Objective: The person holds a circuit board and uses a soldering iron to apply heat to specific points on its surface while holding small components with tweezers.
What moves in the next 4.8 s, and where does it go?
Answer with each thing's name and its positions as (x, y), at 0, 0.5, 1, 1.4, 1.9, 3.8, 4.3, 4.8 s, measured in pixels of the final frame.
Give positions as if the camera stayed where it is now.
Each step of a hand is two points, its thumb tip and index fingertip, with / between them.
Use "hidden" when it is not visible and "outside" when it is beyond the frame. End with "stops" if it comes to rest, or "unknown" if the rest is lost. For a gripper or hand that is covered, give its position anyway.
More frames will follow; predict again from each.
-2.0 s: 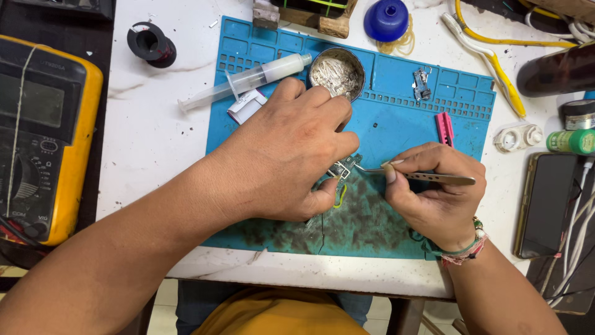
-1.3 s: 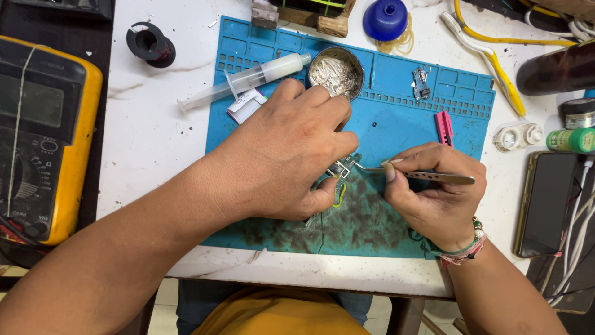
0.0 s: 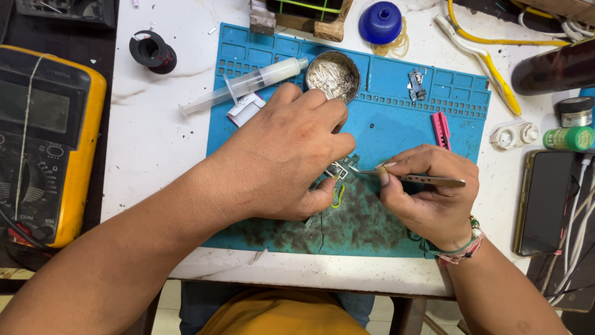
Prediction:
metal tweezers: (410, 178) (410, 178) (409, 180) (408, 180) (410, 179) (420, 137) stops
left hand: (327, 187)/(327, 156) (329, 186)/(328, 156) (327, 186)/(326, 156) (327, 186)/(328, 155) (327, 186)/(328, 155) (330, 185)/(339, 148) (328, 190)/(328, 156) (325, 189)/(323, 153)

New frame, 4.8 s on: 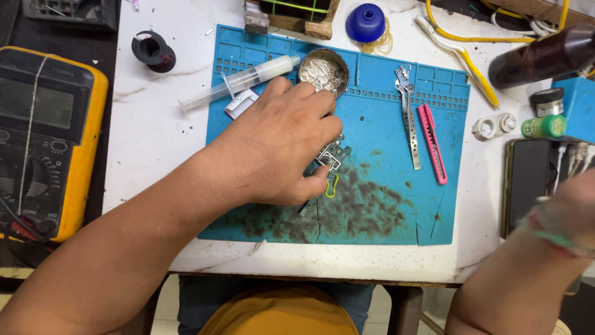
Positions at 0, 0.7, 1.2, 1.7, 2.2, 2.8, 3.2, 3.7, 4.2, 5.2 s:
green soldering iron: hidden (422, 188) (417, 189) (415, 189) (416, 186) (413, 188) (412, 188) (409, 185) (407, 185) (414, 187)

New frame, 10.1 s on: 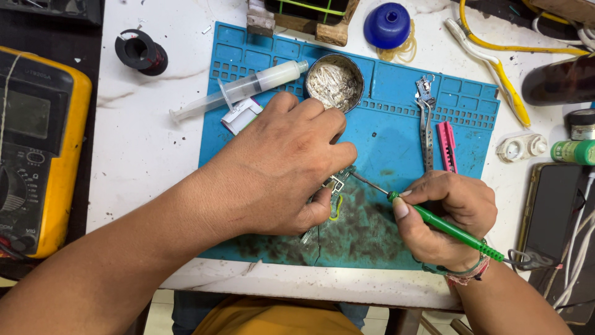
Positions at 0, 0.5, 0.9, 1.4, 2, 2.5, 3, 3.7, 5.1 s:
green soldering iron: (427, 216) (424, 217) (424, 216) (432, 215) (435, 206) (432, 205) (431, 203) (440, 199) (412, 226)
small yellow-green loop pin: (336, 207) (336, 207) (336, 207) (336, 207) (336, 207) (336, 207) (336, 207) (339, 195) (303, 193)
left hand: (320, 195)/(322, 169) (320, 194)/(323, 168) (320, 195)/(322, 167) (319, 193)/(324, 164) outside outside outside (329, 215)/(309, 151) (309, 203)/(327, 143)
right hand: (402, 199)/(413, 200) (399, 198)/(411, 199) (399, 197)/(410, 198) (406, 194)/(417, 194) (411, 190)/(421, 192) (409, 189)/(419, 192) (408, 189)/(417, 189) (415, 183)/(427, 174) (383, 214)/(394, 209)

